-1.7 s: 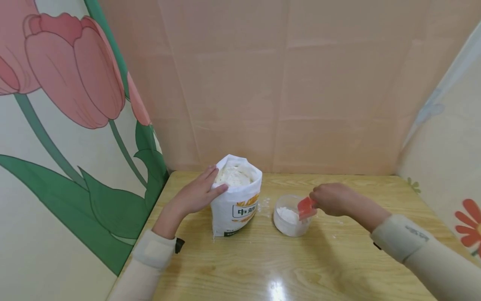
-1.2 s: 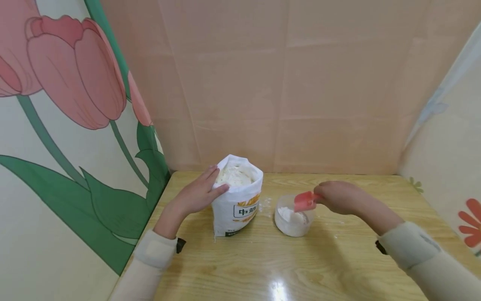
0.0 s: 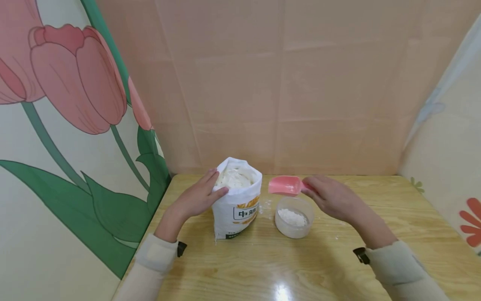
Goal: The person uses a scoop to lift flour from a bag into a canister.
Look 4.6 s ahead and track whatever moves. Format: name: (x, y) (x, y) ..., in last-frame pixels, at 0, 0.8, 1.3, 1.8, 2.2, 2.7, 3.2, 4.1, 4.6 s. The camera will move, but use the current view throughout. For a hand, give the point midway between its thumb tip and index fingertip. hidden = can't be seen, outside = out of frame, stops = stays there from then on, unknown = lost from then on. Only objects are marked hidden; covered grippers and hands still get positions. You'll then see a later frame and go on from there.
pink plastic scoop: (289, 186) (267, 171) (256, 172) (243, 177) (231, 182) (226, 183) (226, 182) (238, 175) (248, 170)
right hand: (311, 191) (290, 175) (280, 174) (261, 176) (249, 185) (241, 186) (242, 185) (258, 175) (269, 171)

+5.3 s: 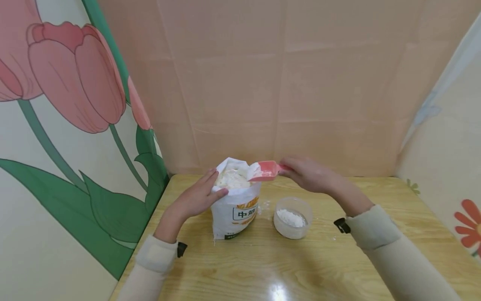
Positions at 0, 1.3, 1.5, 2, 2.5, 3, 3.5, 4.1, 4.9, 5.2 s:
pink plastic scoop: (266, 171) (305, 195) (306, 202) (310, 209) (310, 207) (303, 201) (291, 180) (275, 172) (250, 173) (244, 176)
right hand: (289, 174) (328, 201) (329, 206) (329, 210) (333, 207) (325, 202) (314, 184) (299, 177) (269, 175) (263, 177)

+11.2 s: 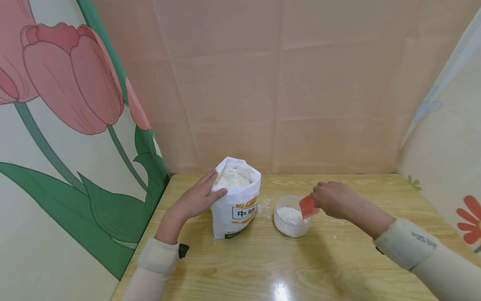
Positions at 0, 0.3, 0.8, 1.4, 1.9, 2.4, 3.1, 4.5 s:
pink plastic scoop: (308, 207) (306, 208) (304, 201) (295, 188) (277, 172) (261, 171) (244, 179) (237, 178)
right hand: (330, 206) (328, 209) (325, 206) (317, 196) (300, 178) (281, 172) (262, 180) (256, 178)

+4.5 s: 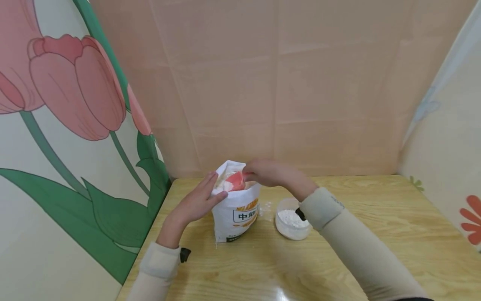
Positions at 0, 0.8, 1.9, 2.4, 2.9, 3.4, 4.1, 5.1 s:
pink plastic scoop: (235, 181) (252, 171) (303, 204) (303, 205) (298, 205) (301, 193) (277, 174) (238, 181)
right hand: (255, 181) (274, 173) (322, 207) (323, 206) (320, 204) (321, 198) (299, 179) (256, 181)

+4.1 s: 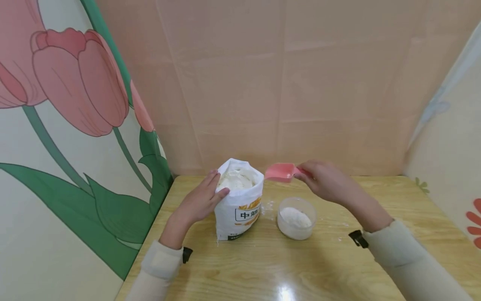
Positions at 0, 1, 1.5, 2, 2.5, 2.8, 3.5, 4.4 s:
pink plastic scoop: (283, 172) (242, 178) (229, 183) (231, 180) (244, 174) (248, 173) (260, 170) (296, 185)
right hand: (304, 177) (261, 179) (244, 184) (247, 179) (263, 175) (268, 176) (281, 174) (318, 193)

